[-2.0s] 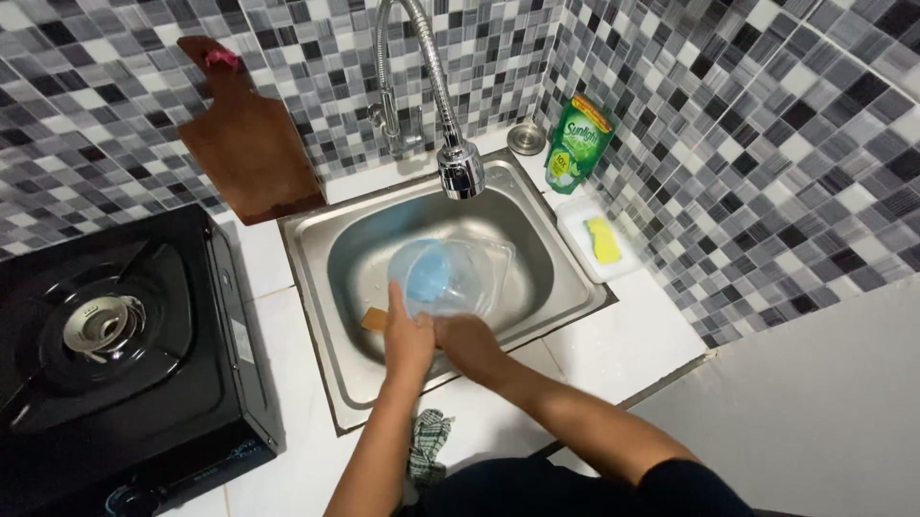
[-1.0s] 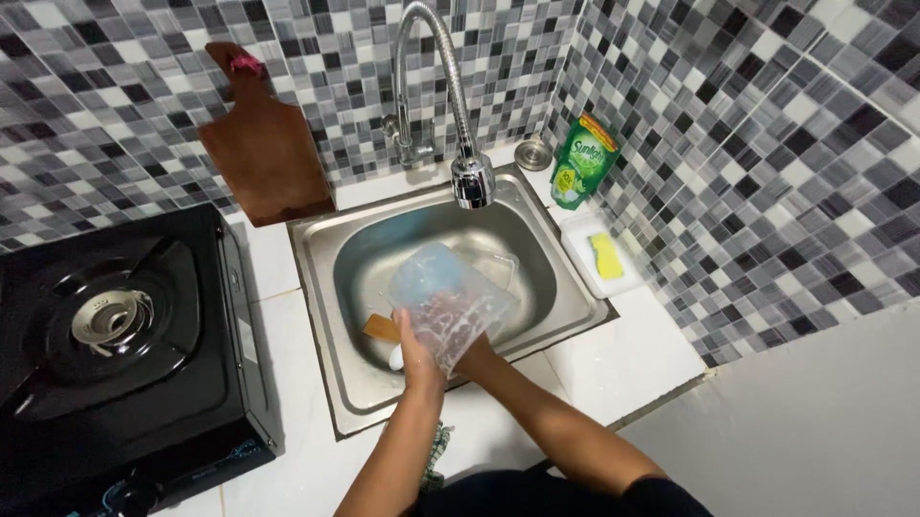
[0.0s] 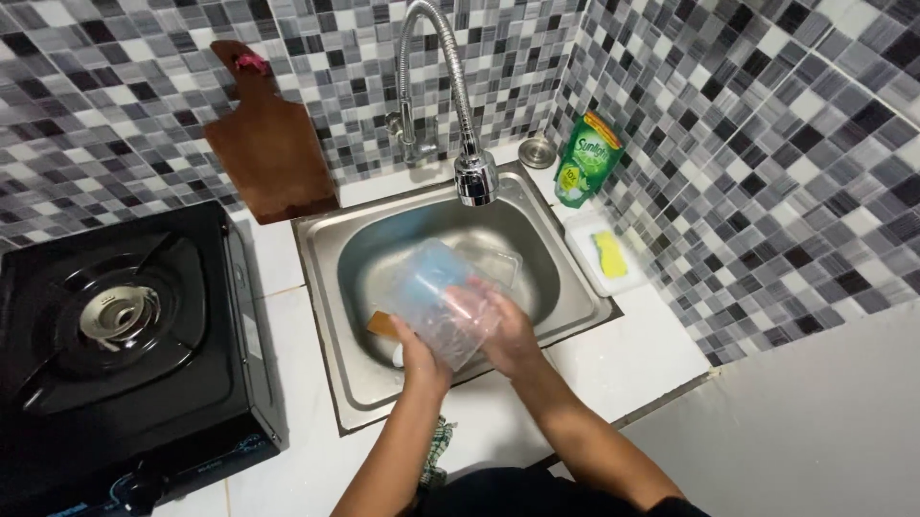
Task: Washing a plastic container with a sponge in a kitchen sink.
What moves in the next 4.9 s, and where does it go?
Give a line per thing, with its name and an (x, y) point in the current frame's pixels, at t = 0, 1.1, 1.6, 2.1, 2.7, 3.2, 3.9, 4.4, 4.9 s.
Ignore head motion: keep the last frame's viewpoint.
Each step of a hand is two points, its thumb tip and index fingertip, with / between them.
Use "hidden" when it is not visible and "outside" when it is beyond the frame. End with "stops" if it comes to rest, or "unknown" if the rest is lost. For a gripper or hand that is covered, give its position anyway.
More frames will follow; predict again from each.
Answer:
clear plastic container: (443, 304) (435, 296) (428, 298) (446, 310) (454, 314) (417, 298) (428, 308) (433, 311) (417, 312)
left hand: (389, 318)/(424, 296) (427, 315)/(421, 316) (413, 310)/(411, 308) (433, 310)/(442, 313) (390, 311)/(405, 316) (395, 310)/(401, 312) (414, 304)/(418, 312) (406, 306)/(414, 312) (397, 295)/(400, 302)
right hand: (490, 293)/(468, 282) (464, 268)/(472, 238) (466, 270)/(453, 253) (435, 281)/(433, 289) (490, 276)/(456, 281) (472, 205)/(471, 194) (432, 117)/(429, 120) (425, 138)/(426, 139) (444, 202)/(435, 207)

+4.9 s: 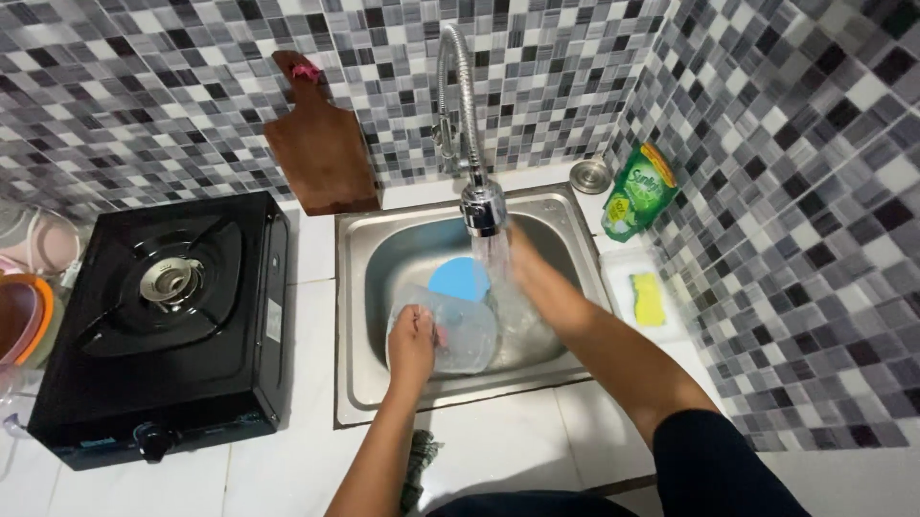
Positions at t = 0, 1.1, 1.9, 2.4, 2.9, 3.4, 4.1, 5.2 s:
clear plastic container: (446, 332) (514, 308) (485, 317) (474, 306) (467, 301) (470, 305) (465, 305) (475, 301)
left hand: (428, 312)/(431, 319) (505, 272)/(498, 271) (445, 281)/(434, 308) (428, 283)/(428, 283) (426, 300)/(424, 298) (421, 300)/(446, 296) (416, 309)/(441, 296) (432, 309)/(442, 305)
right hand: (494, 219)/(485, 223) (491, 274)/(499, 269) (468, 257)/(469, 250) (475, 272)/(476, 269) (468, 276)/(474, 273) (495, 288)/(489, 278) (487, 297)/(488, 300) (484, 326)/(484, 318)

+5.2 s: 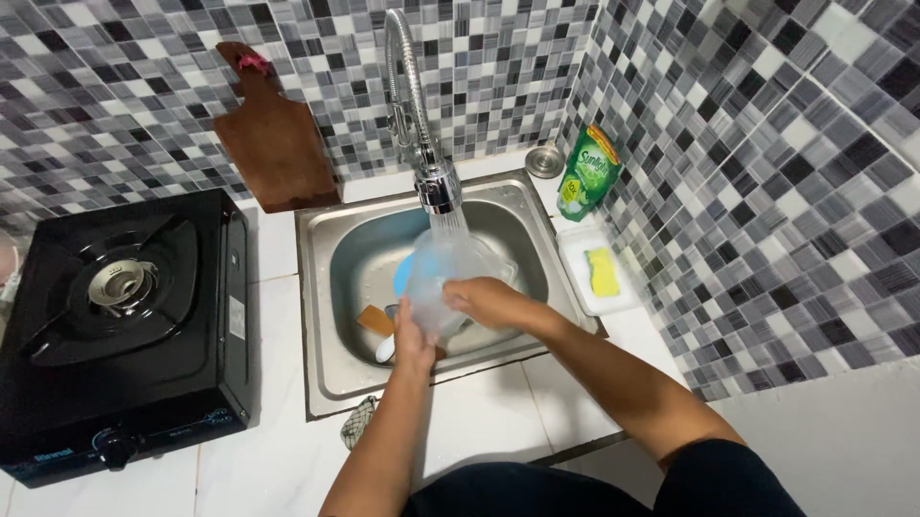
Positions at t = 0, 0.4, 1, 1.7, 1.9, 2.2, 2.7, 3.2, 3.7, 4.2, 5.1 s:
clear plastic container: (444, 284) (439, 292) (408, 282) (438, 279) (462, 285) (476, 292) (465, 299) (460, 300) (456, 299) stops
chrome faucet handle: hidden hidden hidden hidden hidden hidden (447, 149) (433, 143) stops
left hand: (403, 296)/(412, 292) (386, 304)/(409, 293) (395, 303)/(419, 301) (399, 274)/(396, 272) (435, 263)/(430, 258) (453, 262)/(459, 259) (443, 279)/(444, 274) (429, 282)/(427, 266) stops
right hand: (454, 306)/(454, 299) (466, 278)/(462, 278) (460, 279)/(456, 281) (447, 271)/(439, 267) (446, 269)/(438, 266) (471, 258)/(464, 252) (450, 167)/(447, 136) (428, 135)/(424, 135) (429, 140)/(426, 142) (425, 137)/(426, 141) (424, 133)/(426, 139)

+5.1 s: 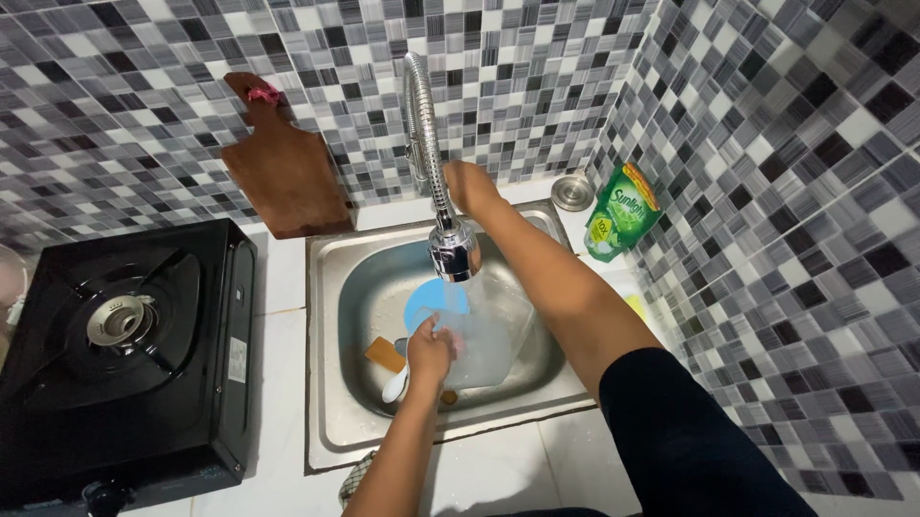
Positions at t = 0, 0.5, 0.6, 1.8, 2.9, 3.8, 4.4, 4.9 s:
clear plastic container: (471, 346) (473, 333) (479, 337) (459, 333) (469, 338) (490, 343) (502, 335) (493, 333)
chrome faucet handle: (453, 180) (453, 188) (453, 188) (450, 171) (444, 174) (447, 199) stops
left hand: (446, 328)/(441, 314) (445, 323)/(445, 311) (449, 327)/(453, 319) (426, 332)/(429, 320) (439, 332)/(444, 321) (451, 316)/(459, 317) (469, 283)/(461, 301) (478, 302)/(437, 294)
right hand: (446, 175)/(448, 181) (463, 299)/(457, 288) (456, 311)/(454, 301) (451, 172)/(443, 155) (441, 167)/(444, 172) (455, 311)/(455, 288) (557, 321)/(529, 310) (494, 370)/(509, 320)

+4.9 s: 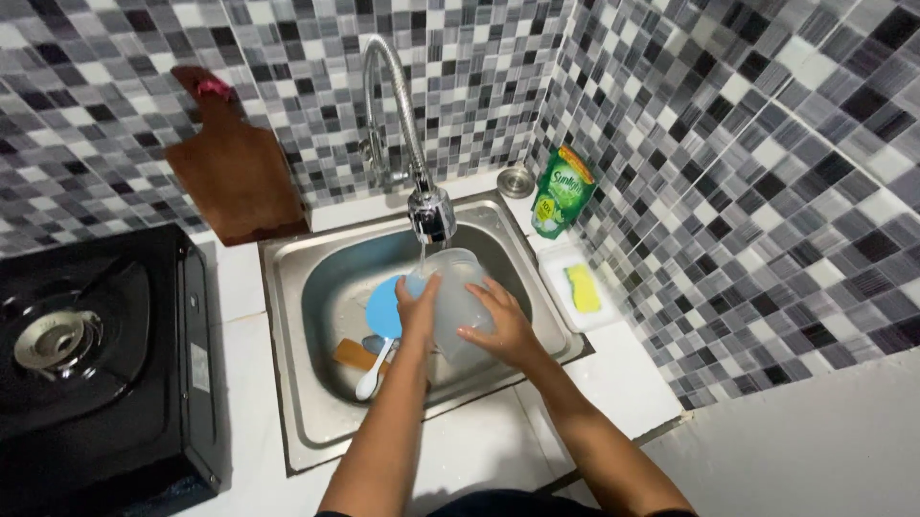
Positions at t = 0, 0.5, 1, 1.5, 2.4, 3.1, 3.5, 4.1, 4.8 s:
clear plastic container: (456, 302) (446, 322) (414, 315) (378, 297) (382, 311) (407, 305) (414, 299) (417, 325) (410, 296)
left hand: (439, 274)/(397, 274) (414, 290)/(388, 279) (371, 317)/(413, 323) (329, 317)/(337, 308) (322, 323)/(360, 304) (350, 325)/(344, 315) (356, 324)/(351, 314) (379, 325)/(401, 331) (377, 286)/(411, 292)
right hand: (461, 333)/(470, 285) (413, 287)/(424, 266) (430, 263)/(437, 267) (421, 295)/(420, 294) (424, 305)/(414, 300) (427, 329)/(424, 326) (429, 326)/(428, 322) (414, 284)/(421, 287) (401, 258)/(406, 274)

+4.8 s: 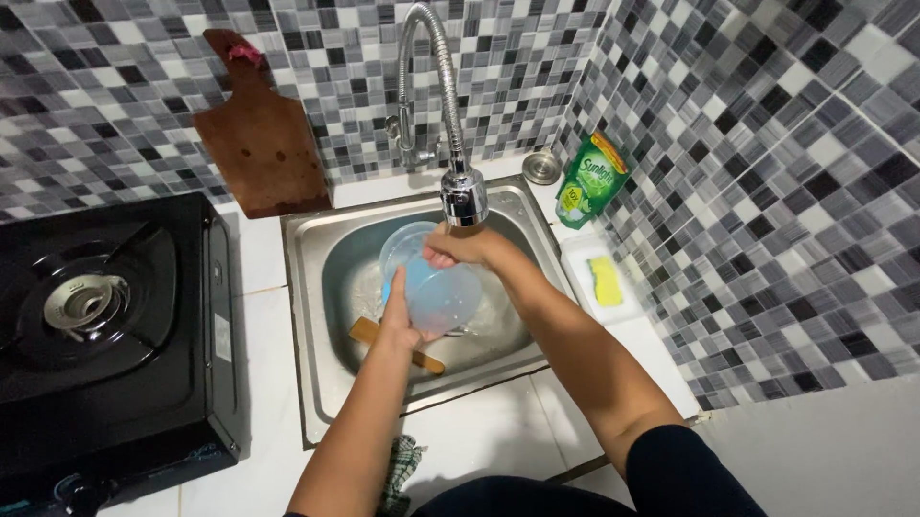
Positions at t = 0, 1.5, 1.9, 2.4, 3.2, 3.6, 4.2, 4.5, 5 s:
clear plastic container: (431, 281) (431, 260) (437, 264) (439, 285) (443, 306) (430, 307) (445, 282) (444, 274) (442, 287)
left hand: (399, 269)/(432, 277) (405, 254)/(443, 254) (418, 256)/(445, 262) (404, 289)/(443, 292) (395, 303)/(433, 303) (382, 303)/(423, 299) (415, 312)/(378, 276) (413, 308)/(385, 286) (399, 302)/(393, 299)
right hand: (425, 243)/(428, 259) (438, 260)/(428, 261) (444, 246)/(442, 232) (424, 247)/(431, 225) (432, 239)/(448, 250) (437, 249)/(441, 259) (449, 281)/(454, 273) (455, 284)/(464, 275) (459, 289)/(470, 282)

